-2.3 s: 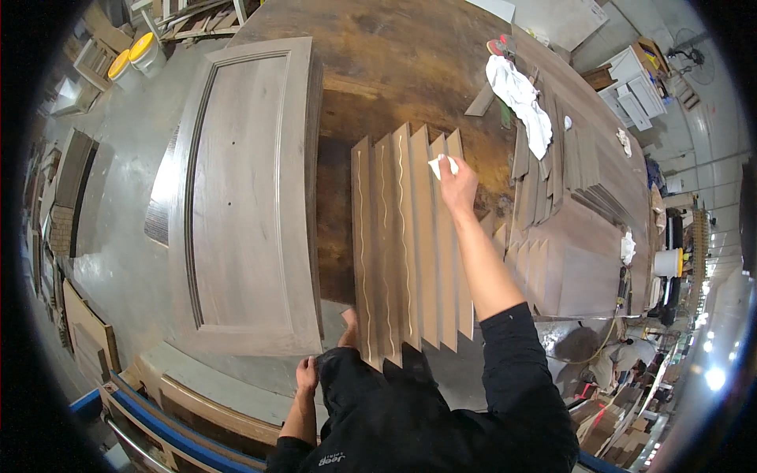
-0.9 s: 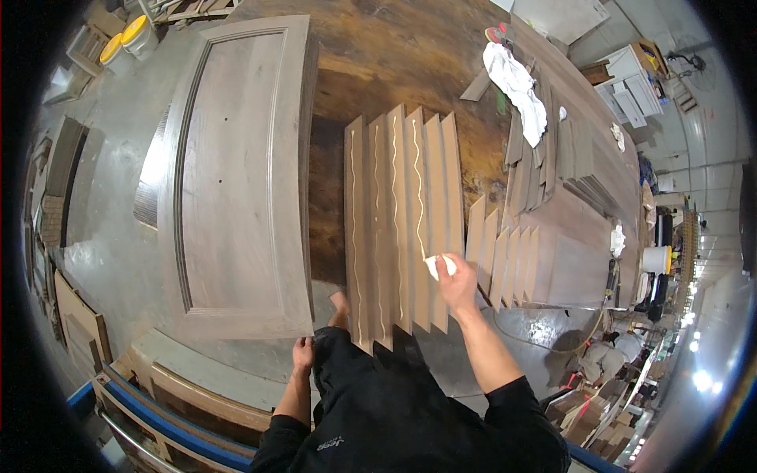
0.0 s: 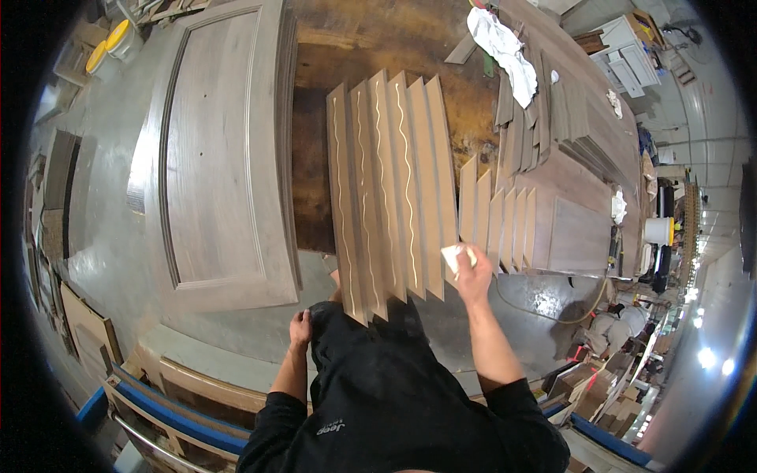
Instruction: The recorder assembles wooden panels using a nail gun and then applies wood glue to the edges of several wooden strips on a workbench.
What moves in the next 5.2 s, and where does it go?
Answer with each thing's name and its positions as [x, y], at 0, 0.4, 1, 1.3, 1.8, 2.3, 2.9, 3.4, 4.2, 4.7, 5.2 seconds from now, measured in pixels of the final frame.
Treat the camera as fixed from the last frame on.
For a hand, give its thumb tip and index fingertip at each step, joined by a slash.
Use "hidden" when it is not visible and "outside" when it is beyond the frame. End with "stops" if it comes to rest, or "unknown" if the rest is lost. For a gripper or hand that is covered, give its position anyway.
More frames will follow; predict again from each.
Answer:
small white glue bag: [457, 258] [445, 131] [439, 101] [442, 133] [447, 225] [451, 284] [490, 229] [450, 110] [455, 122] [466, 205] [465, 274]
right hand: [455, 249]/[453, 246] [442, 121]/[443, 123] [435, 92]/[437, 94] [437, 126]/[439, 126] [446, 218]/[447, 214] [447, 277]/[448, 273] [488, 221]/[483, 217] [449, 104]/[447, 104] [451, 115]/[450, 113] [461, 199]/[459, 194] [462, 268]/[462, 263]

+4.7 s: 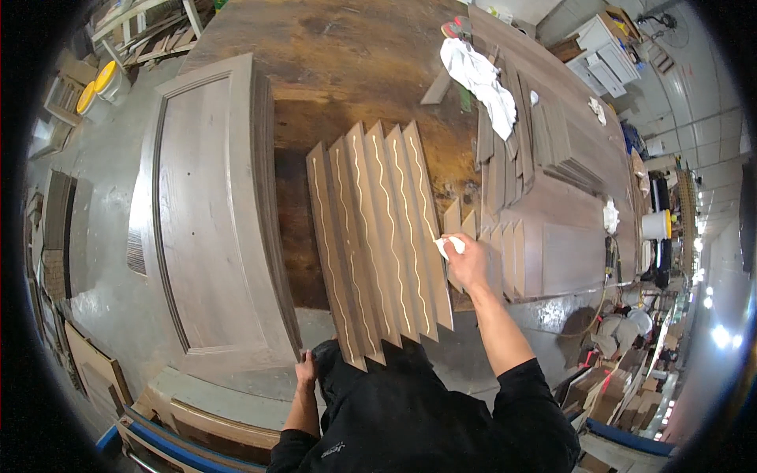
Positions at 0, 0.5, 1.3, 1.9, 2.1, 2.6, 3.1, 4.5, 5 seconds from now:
small white glue bag: [450, 246] [456, 312] [476, 245] [418, 130] [425, 132] [473, 231] [457, 218] [460, 209] [484, 232]
right hand: [444, 241]/[442, 236] [452, 306]/[451, 301] [473, 240]/[474, 230] [415, 126]/[417, 123] [422, 130]/[424, 125] [469, 224]/[469, 221] [454, 214]/[459, 208] [457, 208]/[457, 201] [479, 228]/[481, 223]

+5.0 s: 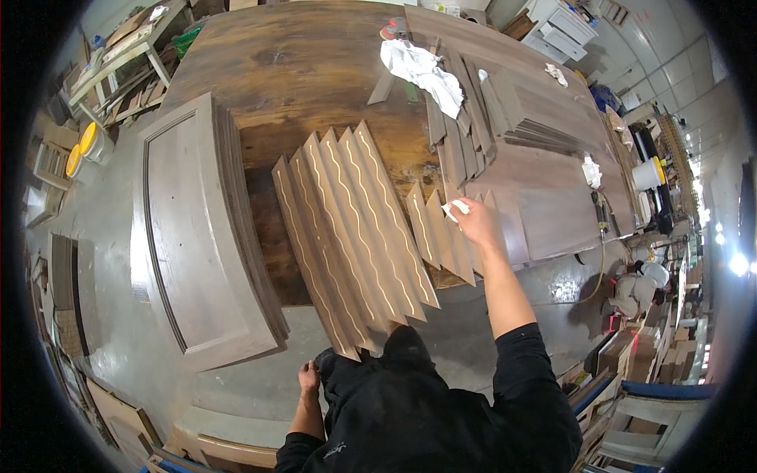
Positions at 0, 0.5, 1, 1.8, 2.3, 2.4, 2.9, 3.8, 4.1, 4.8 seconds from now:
small white glue bag: [455, 209] [444, 205] [459, 244] [463, 218] [469, 229] [472, 239] [473, 276] [374, 316] [415, 295] [455, 273]
left hand: [310, 359]/[316, 364] [306, 352]/[311, 356] [308, 355]/[313, 359] [305, 351]/[310, 355] [309, 356]/[314, 360] [309, 355]/[314, 359] [310, 347]/[312, 350] [399, 330]/[398, 317] [422, 311]/[427, 293] [448, 312]/[442, 282]
right hand: [448, 206]/[451, 201] [438, 205]/[441, 199] [453, 243]/[455, 238] [459, 219]/[462, 213] [464, 229]/[467, 222] [466, 239]/[469, 232] [469, 275]/[472, 270] [401, 324]/[382, 294] [431, 306]/[419, 280] [454, 279]/[442, 276]

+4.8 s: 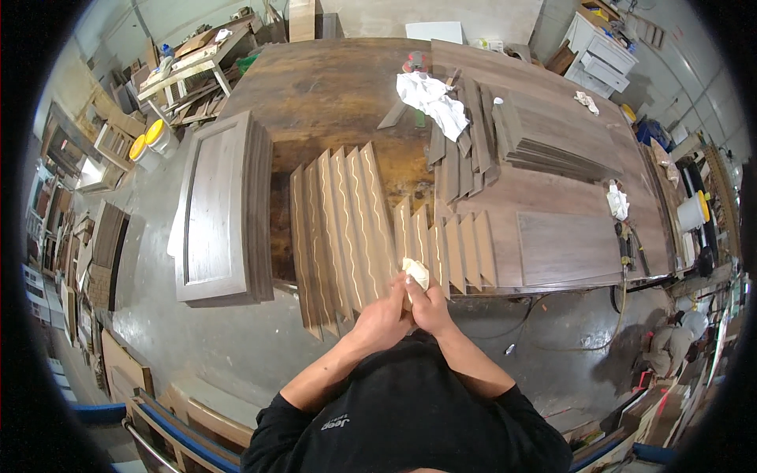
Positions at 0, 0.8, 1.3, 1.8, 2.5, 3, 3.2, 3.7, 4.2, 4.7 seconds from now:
small white glue bag: [415, 274] [412, 273] [462, 255] [472, 234] [468, 235] [472, 270] [468, 280] [473, 250] [464, 241] [480, 226]
left hand: [405, 312]/[405, 282] [412, 301]/[414, 285] [401, 318]/[406, 304] [333, 351]/[332, 358] [320, 365]/[323, 368] [322, 355]/[324, 358] [321, 354]/[323, 357] [325, 351]/[327, 354] [327, 356]/[329, 360] [322, 351]/[325, 354]
right hand: [408, 277]/[400, 274] [413, 277]/[412, 256] [459, 253]/[453, 249] [469, 232]/[467, 230] [463, 233]/[467, 228] [467, 270]/[470, 265] [465, 279]/[468, 273] [468, 250]/[471, 243] [462, 242]/[464, 235] [474, 224]/[481, 219]

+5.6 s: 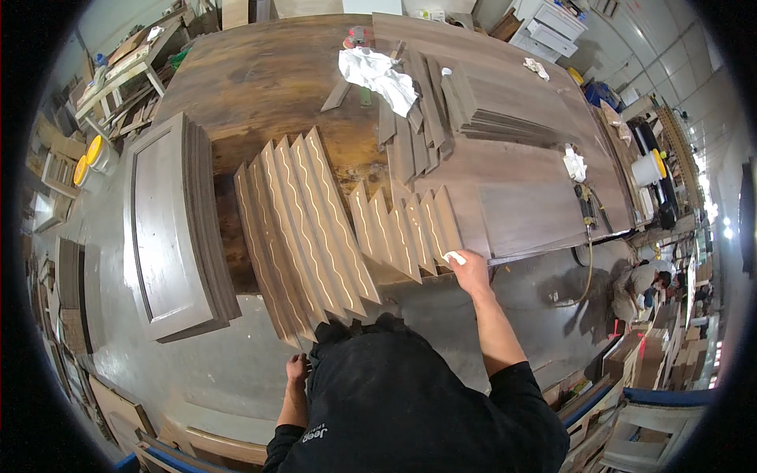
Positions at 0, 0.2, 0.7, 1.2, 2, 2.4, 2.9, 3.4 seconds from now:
small white glue bag: [454, 258] [456, 259] [453, 198] [458, 214] [479, 255] [437, 307] [474, 273] [543, 282]
left hand: [304, 350]/[306, 352] [303, 348]/[305, 349] [306, 354]/[308, 356] [307, 356]/[309, 359] [303, 351]/[305, 352] [318, 383]/[316, 383] [479, 294]/[470, 291] [539, 276]/[539, 271]
right hand: [451, 256]/[455, 251] [452, 258]/[456, 251] [449, 196]/[454, 192] [454, 213]/[458, 209] [476, 253]/[477, 251] [449, 294]/[434, 291] [487, 281]/[478, 264] [542, 290]/[545, 282]

